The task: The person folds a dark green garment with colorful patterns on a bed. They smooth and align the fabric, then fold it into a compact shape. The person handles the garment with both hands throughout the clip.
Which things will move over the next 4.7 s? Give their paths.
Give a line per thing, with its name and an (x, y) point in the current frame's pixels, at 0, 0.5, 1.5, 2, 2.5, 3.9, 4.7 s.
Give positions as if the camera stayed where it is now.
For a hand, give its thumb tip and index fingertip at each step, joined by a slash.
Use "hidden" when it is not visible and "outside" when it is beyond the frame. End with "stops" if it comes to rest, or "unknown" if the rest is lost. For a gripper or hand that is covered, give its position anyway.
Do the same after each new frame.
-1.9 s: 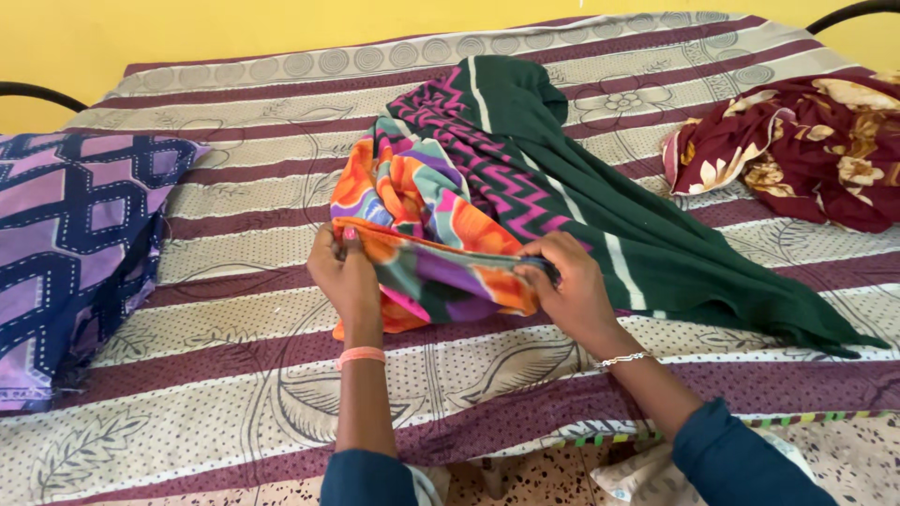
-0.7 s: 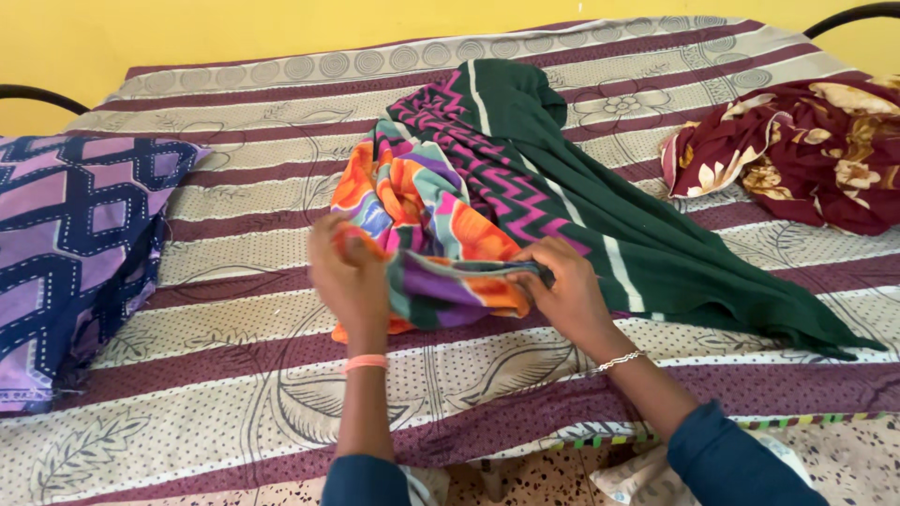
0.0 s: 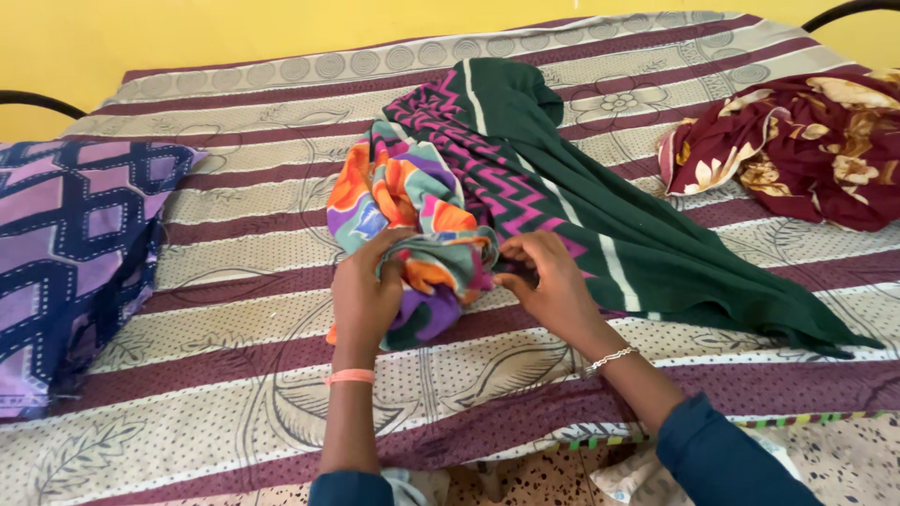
left hand: (400, 260)/(409, 238) (375, 289)/(386, 278) (394, 256)/(384, 255) (477, 283)/(471, 243) (484, 282)/(479, 266) (463, 264)/(457, 258) (463, 273)/(449, 271)
right hand: (496, 280)/(505, 248) (478, 268)/(469, 231) (564, 236)/(553, 226) (511, 260)/(512, 258) (512, 283)/(508, 254) (527, 254)/(530, 243) (518, 258)/(519, 253)

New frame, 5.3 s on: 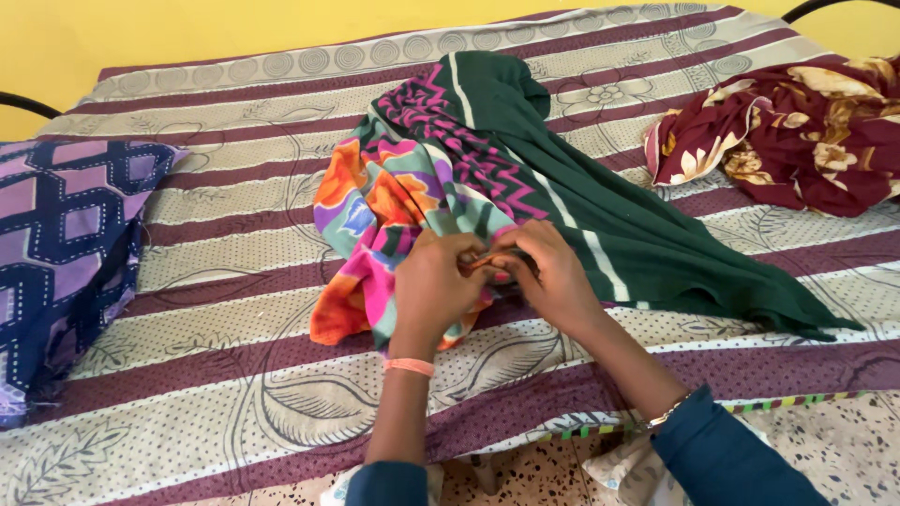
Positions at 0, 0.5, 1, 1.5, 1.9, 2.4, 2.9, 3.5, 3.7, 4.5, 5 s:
left hand: (491, 270)/(481, 254) (439, 261)/(429, 253) (423, 248)/(417, 249) (409, 242)/(402, 243) (413, 247)/(408, 250) (410, 245)/(405, 245) (381, 241)/(378, 235) (364, 247)/(365, 241) (363, 243)/(365, 238) (364, 229)/(367, 236) (344, 233)/(345, 236)
right hand: (499, 260)/(501, 244) (484, 285)/(502, 255) (517, 244)/(542, 252) (479, 275)/(491, 253) (469, 270)/(490, 235) (496, 259)/(489, 240) (500, 233)/(511, 219) (478, 269)/(486, 265) (483, 262)/(487, 253) (466, 285)/(463, 257) (481, 269)/(476, 251)

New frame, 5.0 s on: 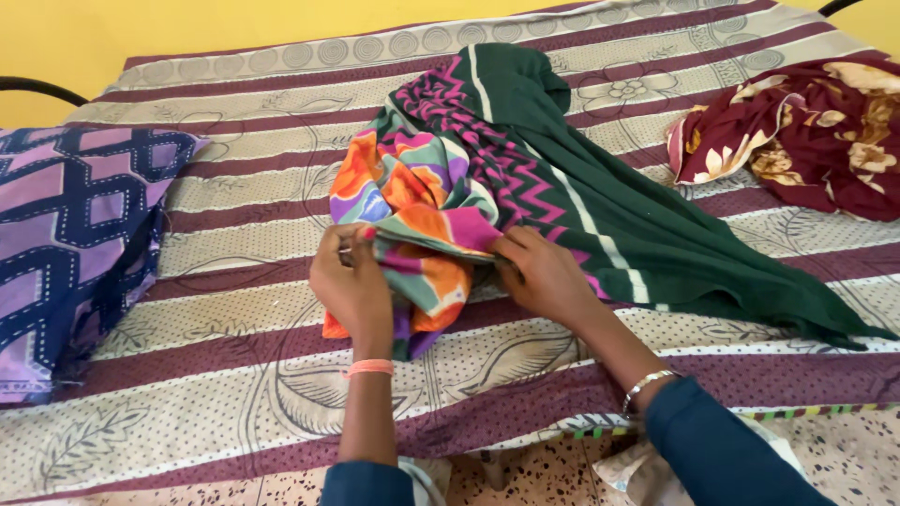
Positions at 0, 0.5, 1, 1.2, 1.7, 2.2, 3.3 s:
left hand: (364, 228)/(364, 230) (385, 250)/(386, 243) (380, 239)/(381, 237) (383, 235)/(381, 235) (427, 224)/(411, 215) (494, 266)/(491, 250) (380, 246)/(378, 244)
right hand: (500, 268)/(496, 249) (544, 243)/(555, 231) (546, 235)/(541, 238) (533, 255)/(540, 257) (529, 245)/(541, 242) (515, 267)/(521, 250) (536, 268)/(523, 254)

